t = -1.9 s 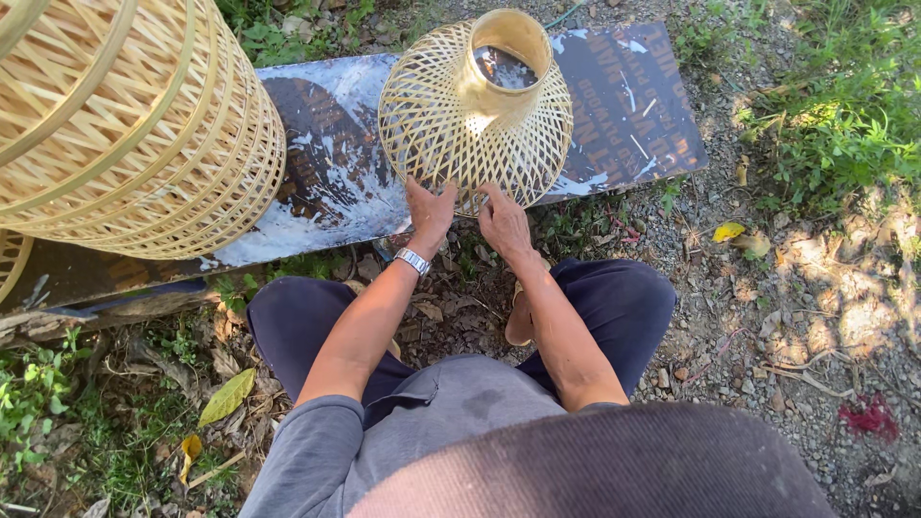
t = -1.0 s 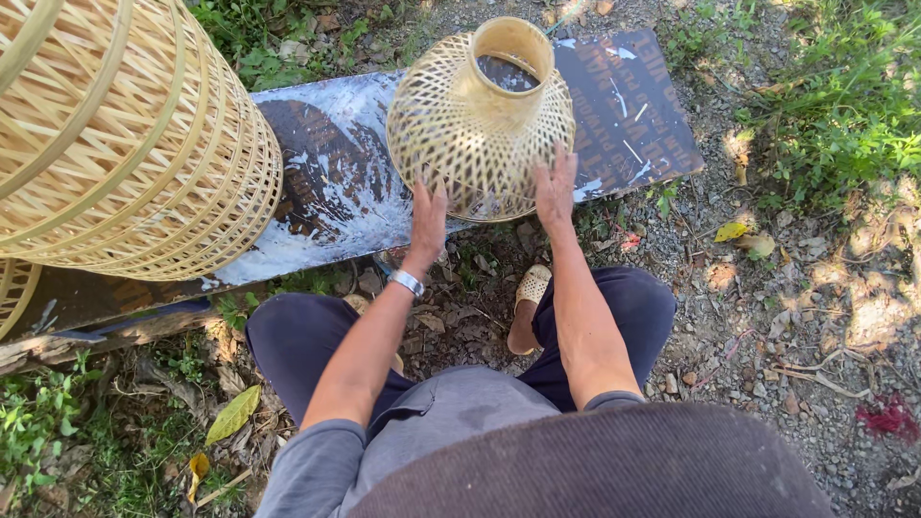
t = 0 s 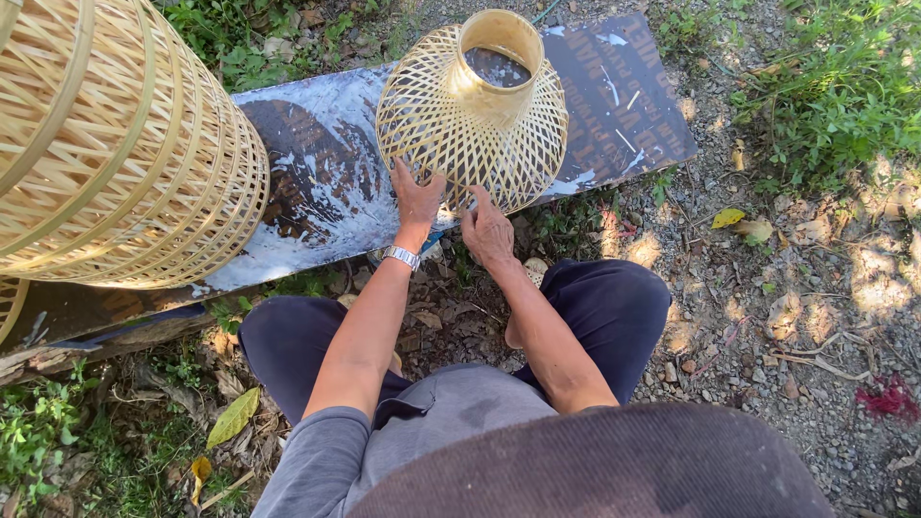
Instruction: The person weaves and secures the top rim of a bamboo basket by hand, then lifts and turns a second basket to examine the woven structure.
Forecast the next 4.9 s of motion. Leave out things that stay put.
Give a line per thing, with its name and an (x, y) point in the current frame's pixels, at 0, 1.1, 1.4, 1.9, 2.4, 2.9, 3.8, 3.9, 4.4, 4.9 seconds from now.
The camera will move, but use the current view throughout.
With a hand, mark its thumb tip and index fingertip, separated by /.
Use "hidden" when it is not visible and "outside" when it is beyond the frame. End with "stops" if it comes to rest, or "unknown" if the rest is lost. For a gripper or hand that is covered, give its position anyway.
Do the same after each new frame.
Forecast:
right hand: (467, 213)/(472, 186) (470, 226)/(474, 193) (469, 225)/(473, 193) (470, 224)/(472, 191) (452, 217)/(454, 193) (454, 216)/(459, 187) (471, 203)/(466, 193) (471, 205)/(466, 193) (479, 215)/(474, 203) (517, 216)/(523, 187)

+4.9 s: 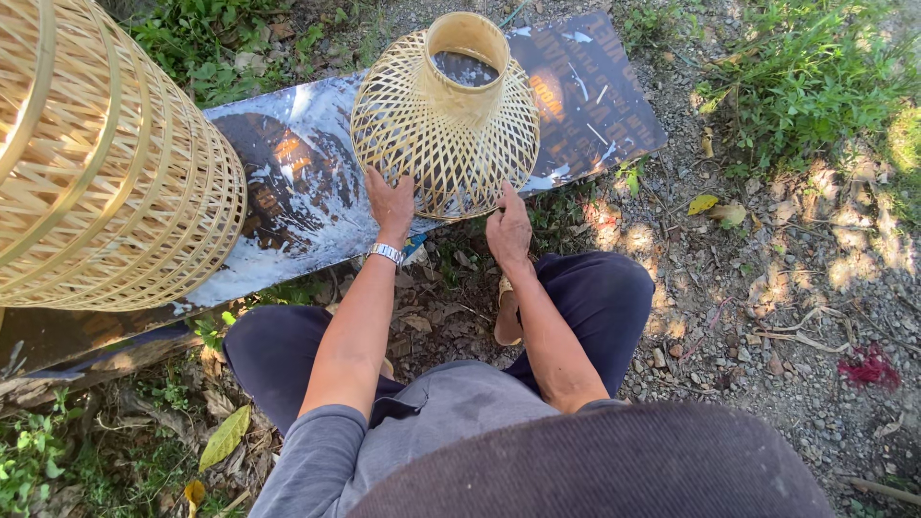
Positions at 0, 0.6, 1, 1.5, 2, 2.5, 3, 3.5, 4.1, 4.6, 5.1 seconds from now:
small vase-shaped woven bamboo basket: (445, 121) (446, 122) (447, 123) (447, 123) (447, 122) (446, 123) (445, 128) (425, 118) stops
left hand: (409, 177)/(367, 166) (410, 178)/(367, 167) (409, 179)/(368, 168) (410, 178)/(369, 168) (412, 179)/(368, 169) (411, 180)/(369, 170) (411, 182)/(369, 172) (416, 205)/(385, 201) (373, 166)/(354, 158) (362, 154)/(353, 147) (363, 154)/(355, 149)
right hand: (497, 213)/(501, 185) (498, 215)/(499, 180) (509, 207)/(516, 171) (493, 207)/(493, 182) (475, 220)/(474, 191) (459, 233)/(455, 192) (453, 113)/(476, 68) (462, 104)/(462, 90) (423, 208)/(423, 192) (398, 229)/(402, 190) (393, 224)/(403, 186)

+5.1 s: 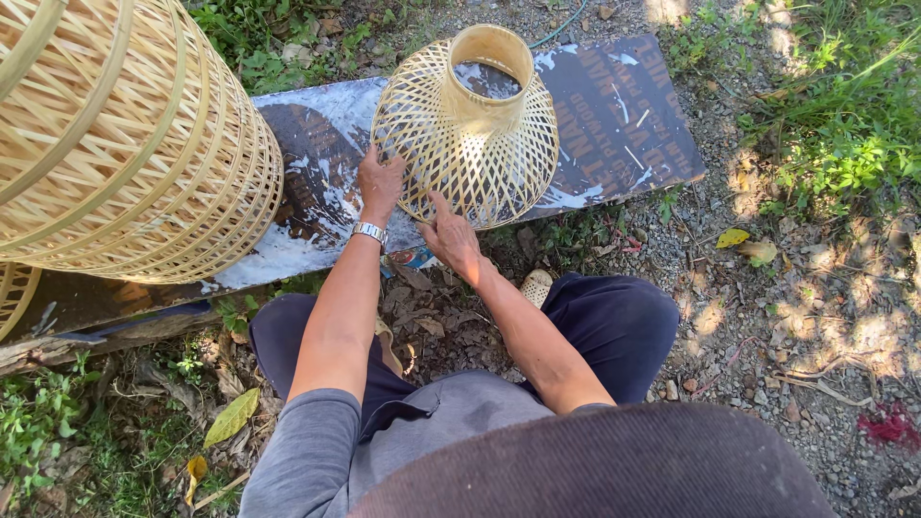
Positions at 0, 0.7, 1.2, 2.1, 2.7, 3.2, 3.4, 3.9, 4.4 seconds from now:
small vase-shaped woven bamboo basket: (465, 131) (467, 133) (464, 127) (435, 135) (433, 135) (422, 132) stops
left hand: (400, 155)/(392, 150) (393, 144)/(383, 153) (418, 171)/(391, 146) (487, 98)/(466, 76) (454, 106)/(436, 115) (442, 104)/(447, 76) (416, 78)/(407, 43) (344, 160)/(331, 151) (384, 147)/(374, 111)
right hand: (422, 227)/(435, 190) (426, 228)/(435, 192) (496, 222)/(519, 183) (493, 243)/(508, 220) (473, 234)/(481, 207) (484, 230)/(497, 203) (488, 228)/(502, 208) (466, 255)/(474, 233) (517, 268)/(524, 239)

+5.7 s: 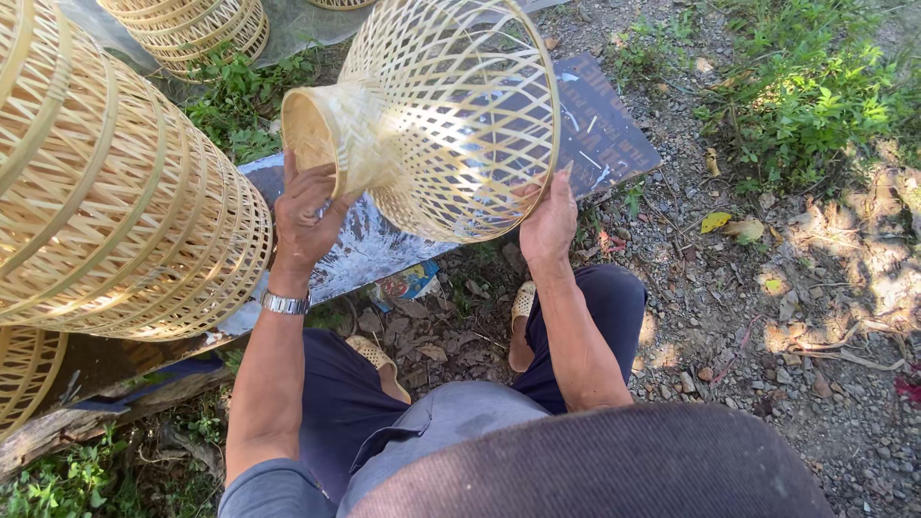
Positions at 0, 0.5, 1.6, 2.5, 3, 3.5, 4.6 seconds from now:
small vase-shaped woven bamboo basket: (432, 118) (424, 129) (415, 165) (424, 184) (425, 184) (426, 171) (417, 171)
left hand: (356, 195)/(350, 184) (310, 148)/(310, 141) (300, 167)/(300, 164) (314, 136)/(311, 134) (320, 128)/(318, 123) (317, 116)/(314, 116) (309, 115)/(306, 113)
right hand: (566, 175)/(540, 172) (556, 205)/(518, 197) (502, 213)/(495, 210) (493, 259)/(483, 248) (492, 263)/(482, 249) (486, 255)/(478, 243) (473, 252)/(472, 239)

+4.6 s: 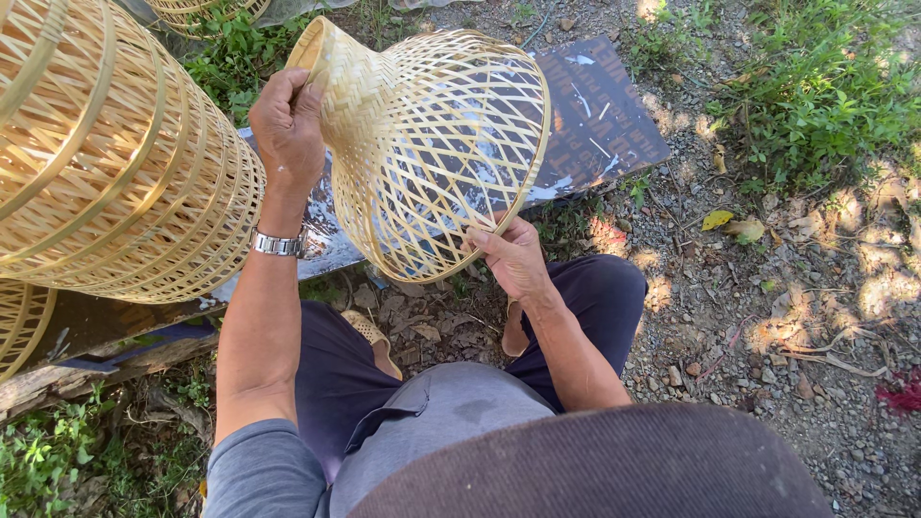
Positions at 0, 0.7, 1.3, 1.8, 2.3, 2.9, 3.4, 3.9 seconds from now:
small vase-shaped woven bamboo basket: (427, 148) (419, 139) (420, 132) (427, 146) (430, 147) (427, 167) (433, 159) (427, 152)
left hand: (319, 82)/(316, 80) (313, 83)/(308, 81) (312, 86)/(306, 83) (322, 92)/(316, 89) (321, 96)/(317, 94) (325, 101)/(321, 97) (335, 105)/(326, 101) (318, 98)/(312, 96)
right hand: (480, 235)/(480, 222) (497, 222)/(493, 197) (508, 212)/(499, 192) (488, 212)/(486, 204) (499, 215)/(493, 207) (493, 225)/(496, 217) (491, 212)/(489, 191) (491, 229)/(494, 224)

